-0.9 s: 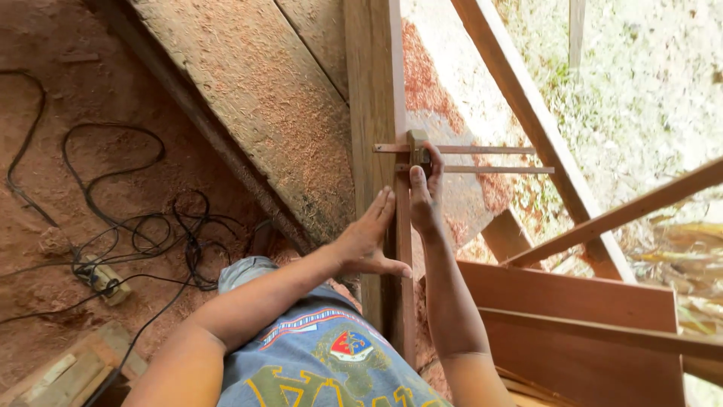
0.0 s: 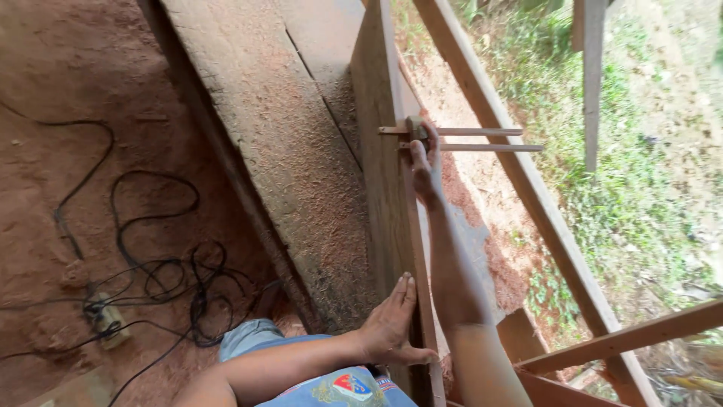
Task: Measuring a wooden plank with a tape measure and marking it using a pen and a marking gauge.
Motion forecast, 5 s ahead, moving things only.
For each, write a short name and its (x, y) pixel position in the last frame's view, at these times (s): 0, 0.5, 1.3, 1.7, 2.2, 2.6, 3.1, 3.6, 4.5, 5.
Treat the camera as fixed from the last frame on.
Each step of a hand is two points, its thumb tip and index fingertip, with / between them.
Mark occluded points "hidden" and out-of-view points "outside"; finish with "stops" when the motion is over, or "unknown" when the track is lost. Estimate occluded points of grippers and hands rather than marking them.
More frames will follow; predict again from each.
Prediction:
wooden marking gauge: (420, 133) (421, 142) (409, 227) (461, 328) (444, 336) (438, 314) (447, 367) (436, 286) (425, 214) (397, 99)
long dark wooden plank: (395, 226) (399, 230) (381, 258) (392, 280) (387, 283) (399, 273) (403, 270) (406, 268) (402, 253) (377, 230)
left hand: (430, 361)/(407, 279) (420, 347)/(400, 270) (351, 140)/(306, 123) (351, 150)/(328, 122) (351, 164)/(332, 139) (399, 184)/(367, 148) (411, 183)/(389, 146) (416, 185)/(396, 149) (389, 174)/(389, 156) (370, 162)/(370, 144)
right hand: (413, 144)/(422, 122) (396, 168)/(422, 128) (391, 260)/(407, 217) (469, 351)/(471, 315) (445, 366)/(447, 328) (421, 341)/(434, 309) (435, 392)/(449, 361) (421, 311)/(436, 283) (410, 235)/(422, 210) (389, 111)/(395, 86)

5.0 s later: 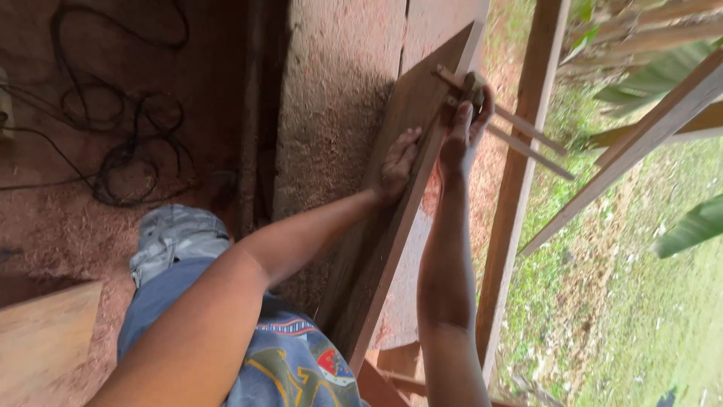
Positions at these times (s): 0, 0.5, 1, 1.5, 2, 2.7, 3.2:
wooden marking gauge: (476, 99) (462, 150) (468, 115) (492, 20) (480, 133) (394, 300) (397, 269)
long dark wooden plank: (387, 215) (396, 215) (405, 202) (418, 184) (405, 188) (392, 239) (389, 246)
left hand: (413, 147)/(420, 130) (421, 195)/(418, 159) (441, 243)/(418, 155) (419, 231)/(418, 155) (411, 218)/(403, 154) (422, 201)/(404, 144) (421, 196)/(401, 142)
right hand: (469, 107)/(486, 86) (458, 160)/(470, 137) (464, 127)/(477, 105) (492, 24)/(506, 4) (487, 115)/(479, 113) (375, 306)/(378, 298) (408, 346)/(420, 334)

